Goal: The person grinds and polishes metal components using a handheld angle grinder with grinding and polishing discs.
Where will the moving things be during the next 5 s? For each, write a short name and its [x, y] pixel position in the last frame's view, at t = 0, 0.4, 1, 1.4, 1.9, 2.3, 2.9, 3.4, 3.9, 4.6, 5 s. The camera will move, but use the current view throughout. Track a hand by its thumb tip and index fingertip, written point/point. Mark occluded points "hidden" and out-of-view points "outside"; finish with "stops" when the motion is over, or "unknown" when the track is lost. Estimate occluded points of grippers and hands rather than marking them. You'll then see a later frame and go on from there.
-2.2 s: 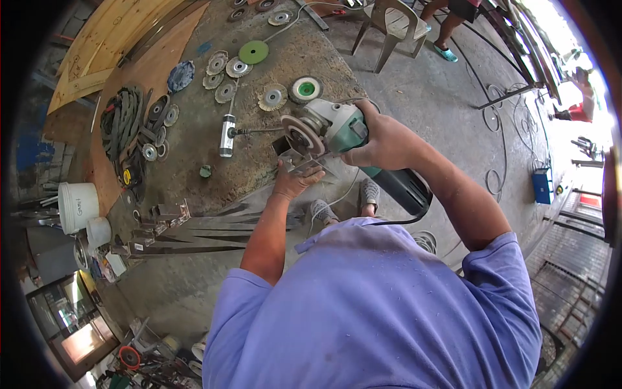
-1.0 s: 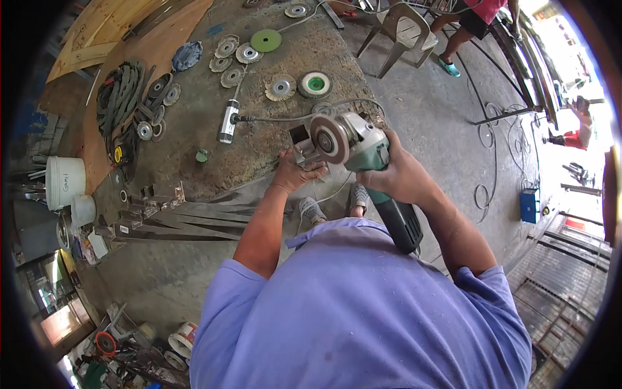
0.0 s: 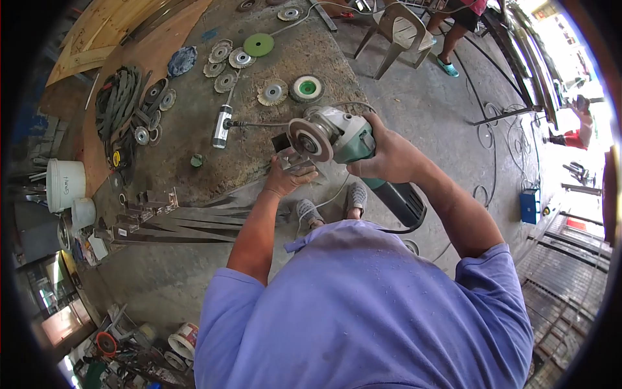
green angle grinder: [362, 154] [366, 171] [357, 172] [389, 176] [400, 189] [379, 181] [371, 171] [370, 175] [370, 152] [375, 168] [382, 148]
square stainless steel tube: [294, 162] [290, 164] [277, 162] [303, 161] [307, 166] [293, 157] [299, 160] [298, 159] [303, 160] [304, 158] [309, 157]
left hand: [308, 178]/[311, 171] [310, 180]/[311, 165] [311, 179]/[310, 168] [322, 176]/[310, 156] [334, 182]/[325, 172] [324, 174]/[321, 163] [312, 167]/[323, 165] [306, 165]/[318, 157] [324, 172]/[321, 152] [325, 176]/[321, 166] [326, 174]/[326, 161]
right hand: [351, 169]/[361, 121] [357, 186]/[368, 140] [349, 176]/[362, 144] [377, 183]/[399, 149] [389, 194]/[415, 159] [371, 189]/[389, 154] [360, 179]/[377, 142] [361, 180]/[379, 147] [361, 164]/[374, 115] [365, 178]/[379, 134] [369, 155]/[390, 116]

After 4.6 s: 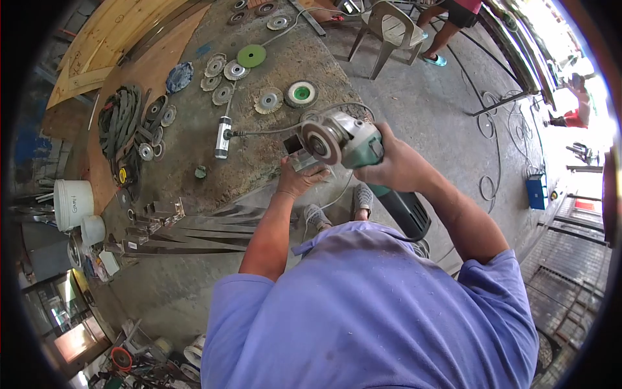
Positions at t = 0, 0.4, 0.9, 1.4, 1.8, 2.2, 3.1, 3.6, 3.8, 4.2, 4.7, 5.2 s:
green angle grinder: [369, 163] [374, 143] [371, 175] [446, 195] [453, 197] [458, 193] [344, 306] [316, 320] [309, 330] [314, 324] [325, 319] [320, 322]
square stainless steel tube: [304, 161] [309, 160] [308, 157] [313, 155] [301, 165] [294, 223] [189, 325] [162, 354] [156, 366] [152, 363] [146, 332] [140, 284]
left hand: [326, 178]/[321, 168] [326, 175]/[325, 163] [327, 178]/[320, 161] [332, 170]/[312, 150] [325, 174]/[312, 165] [312, 236]/[295, 206] [188, 328]/[184, 316] [145, 355]/[141, 342] [139, 368]/[135, 352] [135, 366]/[131, 349] [135, 326]/[130, 323] [137, 277]/[135, 280]
right hand: [360, 173]/[371, 130] [362, 151]/[380, 111] [359, 187]/[376, 143] [452, 200]/[430, 181] [467, 202]/[436, 182] [475, 197]/[439, 178] [356, 317]/[326, 281] [319, 332]/[295, 296] [313, 342]/[289, 308] [318, 335]/[293, 302] [330, 330]/[306, 295] [326, 332]/[310, 303]

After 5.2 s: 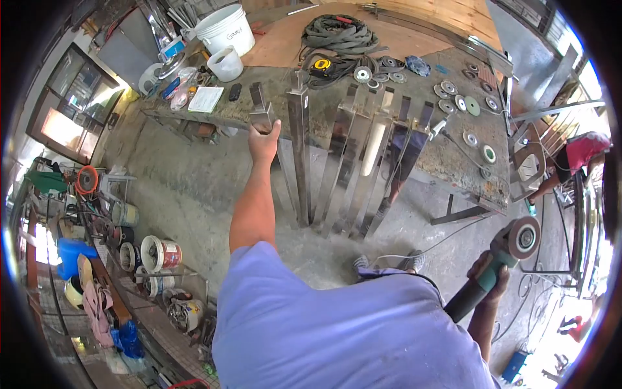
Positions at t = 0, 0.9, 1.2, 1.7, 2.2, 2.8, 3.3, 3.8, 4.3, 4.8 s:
green angle grinder: [492, 268] [499, 244] [512, 245] [562, 221] [531, 204] [516, 190] [516, 188] [513, 199] stops
square stainless steel tube: [266, 131] [285, 125] stops
square stainless steel tube: [412, 152] [412, 152] [412, 150] [465, 185] [473, 175] [461, 178] [459, 180] [458, 179] [459, 178] [462, 180]
left hand: [278, 122]/[260, 124] [373, 175]/[366, 169] [423, 155]/[405, 145] [472, 190]/[462, 179] [481, 191]/[476, 181] [468, 198]/[463, 191] [465, 198]/[459, 192] [465, 197]/[460, 189] [466, 196]/[459, 190] [470, 197]/[464, 190]
right hand: [506, 269]/[487, 254] [513, 245]/[489, 231] [524, 246]/[502, 230] [567, 219]/[557, 208] [533, 200]/[533, 188] [515, 185]/[517, 172] [515, 185]/[518, 173] [513, 194]/[517, 186] [512, 194]/[517, 187] [512, 193]/[517, 192]

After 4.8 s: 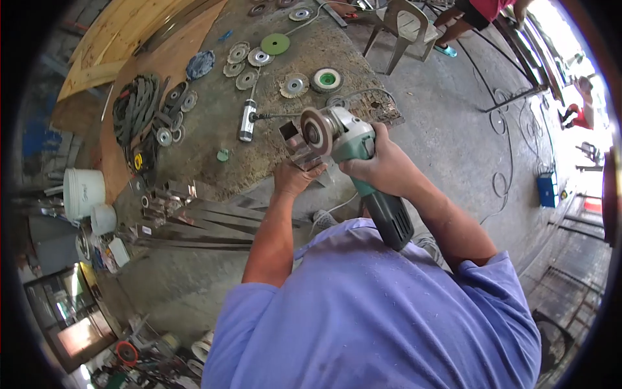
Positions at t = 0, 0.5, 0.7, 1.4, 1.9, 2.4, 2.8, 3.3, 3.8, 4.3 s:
green angle grinder: [362, 163] [357, 169] [358, 166] [357, 119] [359, 120] [362, 131] [359, 135] [363, 145] [363, 152] [366, 136]
right hand: [344, 165]/[369, 129] [341, 168]/[369, 141] [344, 166]/[371, 138] [347, 133]/[342, 86] [351, 133]/[345, 87] [351, 143]/[352, 101] [346, 145]/[355, 102] [348, 154]/[360, 110] [347, 160]/[362, 122] [351, 140]/[364, 102]

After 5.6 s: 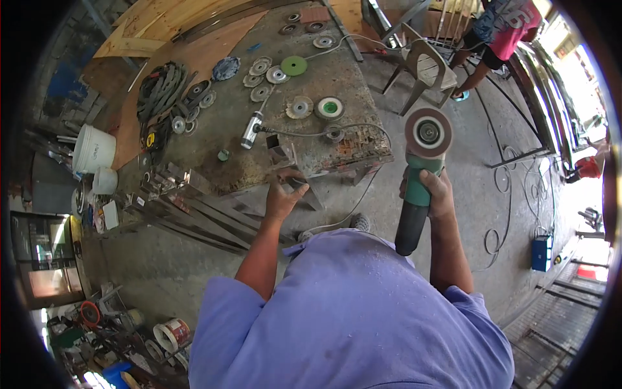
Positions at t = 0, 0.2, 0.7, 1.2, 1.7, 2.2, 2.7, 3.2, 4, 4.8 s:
green angle grinder: [420, 177] [424, 174] [419, 185] [434, 188] [431, 186] [419, 206] [378, 197] [369, 169] [363, 174] [357, 182]
square stainless steel tube: [289, 173] [296, 167] [300, 159] [326, 155] [327, 157] [328, 145] [325, 161] [329, 166] stops
left hand: [306, 187]/[297, 179] [315, 180]/[306, 177] [320, 171]/[315, 175] [345, 173]/[338, 169] [324, 189]/[300, 168] [335, 160]/[337, 134] [327, 184]/[333, 180] [327, 193]/[331, 182] [326, 186]/[334, 175] [328, 193]/[336, 175]
right hand: [423, 171]/[413, 158] [426, 168]/[416, 151] [424, 183]/[404, 171] [439, 187]/[422, 170] [433, 186]/[420, 161] [415, 203]/[432, 174] [363, 189]/[400, 175] [353, 164]/[388, 148] [346, 167]/[387, 159] [341, 172]/[383, 169]

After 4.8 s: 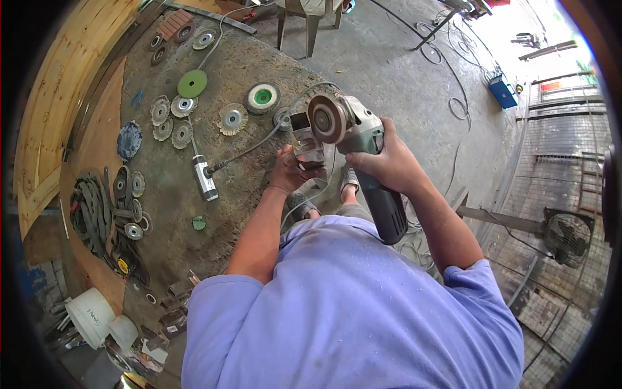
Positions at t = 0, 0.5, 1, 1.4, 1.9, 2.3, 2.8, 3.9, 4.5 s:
green angle grinder: [367, 156] [365, 164] [366, 176] [371, 149] [375, 132] [414, 163] [445, 157] [442, 118] [450, 83]
left hand: [322, 177]/[315, 154] [323, 175]/[315, 156] [320, 172]/[316, 159] [321, 175]/[317, 159] [321, 173]/[315, 160] [321, 176]/[314, 160] [318, 203]/[307, 191] [445, 187]/[420, 148] [353, 144]/[305, 130]
right hand: [351, 159]/[377, 125] [349, 169]/[380, 137] [353, 178]/[380, 144] [359, 156]/[379, 114] [359, 141]/[385, 99] [409, 161]/[419, 130] [463, 151]/[425, 125] [483, 118]/[415, 91] [482, 73]/[423, 62]

